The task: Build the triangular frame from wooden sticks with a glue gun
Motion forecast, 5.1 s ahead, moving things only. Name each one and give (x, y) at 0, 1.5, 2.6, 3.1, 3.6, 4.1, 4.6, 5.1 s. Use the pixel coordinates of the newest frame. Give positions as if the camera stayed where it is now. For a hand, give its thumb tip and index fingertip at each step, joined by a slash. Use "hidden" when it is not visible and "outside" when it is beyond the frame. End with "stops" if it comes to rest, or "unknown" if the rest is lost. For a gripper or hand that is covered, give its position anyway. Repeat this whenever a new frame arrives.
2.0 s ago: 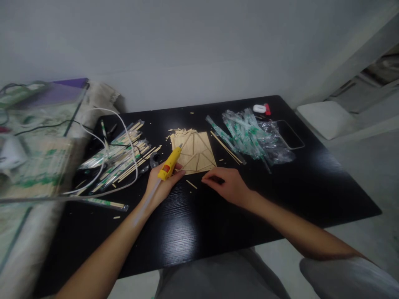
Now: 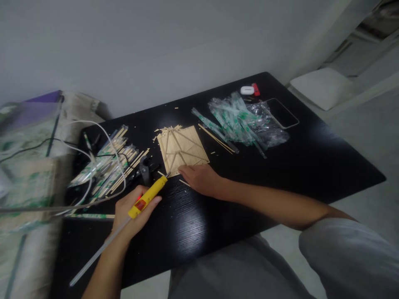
left hand: (158, 196)/(151, 198) (151, 191)/(147, 191) (155, 188)/(151, 191) stops
right hand: (182, 174)/(183, 174) (183, 173)/(182, 173) (216, 236)/(196, 262) unknown

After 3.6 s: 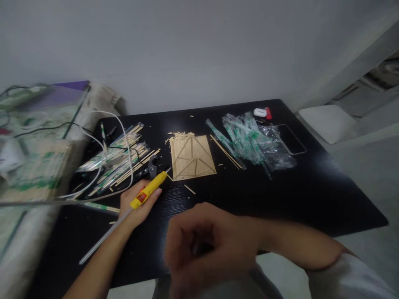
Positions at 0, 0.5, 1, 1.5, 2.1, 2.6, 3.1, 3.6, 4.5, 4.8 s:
yellow hot glue gun: (149, 190) (149, 189) (152, 190) (151, 189) (150, 188) (149, 183) (152, 181) stops
right hand: (166, 269)/(177, 256) (192, 182)/(187, 175) (192, 183)/(186, 177) (189, 189)/(189, 189) (189, 188)/(201, 194) (190, 188)/(202, 193) (190, 188)/(201, 193) (192, 187)/(202, 193) (187, 199)/(197, 200) (186, 199)/(187, 199)

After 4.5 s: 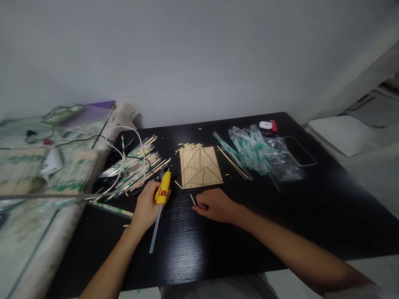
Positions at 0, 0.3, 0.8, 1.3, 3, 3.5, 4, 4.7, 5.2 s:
yellow hot glue gun: (163, 188) (164, 188) (164, 187) (164, 187) hidden (166, 201) (168, 201) (159, 189) (165, 180)
right hand: (195, 208)/(205, 210) (194, 208)/(195, 208) (195, 210)/(194, 210) (193, 210)/(190, 205) (198, 195)/(195, 198) (196, 199)/(193, 200) (196, 198)/(193, 200) (197, 197)/(195, 199) (197, 197)/(196, 200)

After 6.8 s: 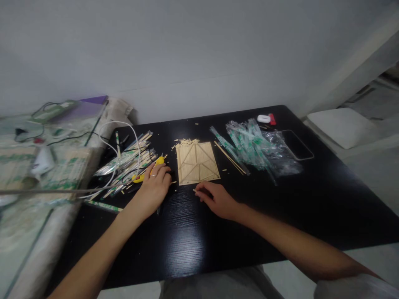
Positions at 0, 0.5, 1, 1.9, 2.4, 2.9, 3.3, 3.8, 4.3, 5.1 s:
short wooden stick: (173, 183) (184, 189) (186, 190) stops
left hand: (169, 179)/(171, 182) (179, 192)/(183, 188) (180, 193)/(185, 189) (181, 194)/(187, 191) stops

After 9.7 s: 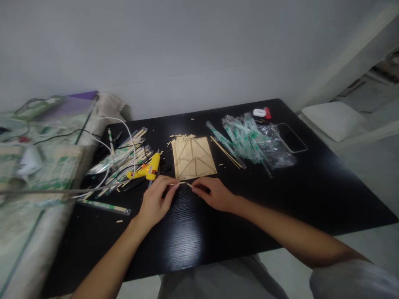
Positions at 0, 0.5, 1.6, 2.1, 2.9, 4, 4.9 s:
left hand: (176, 186)/(178, 184) (177, 187)/(181, 186) (178, 188)/(177, 200) (175, 186)/(176, 195) (179, 189)/(181, 187) (182, 191)/(185, 185) (182, 190)/(185, 189)

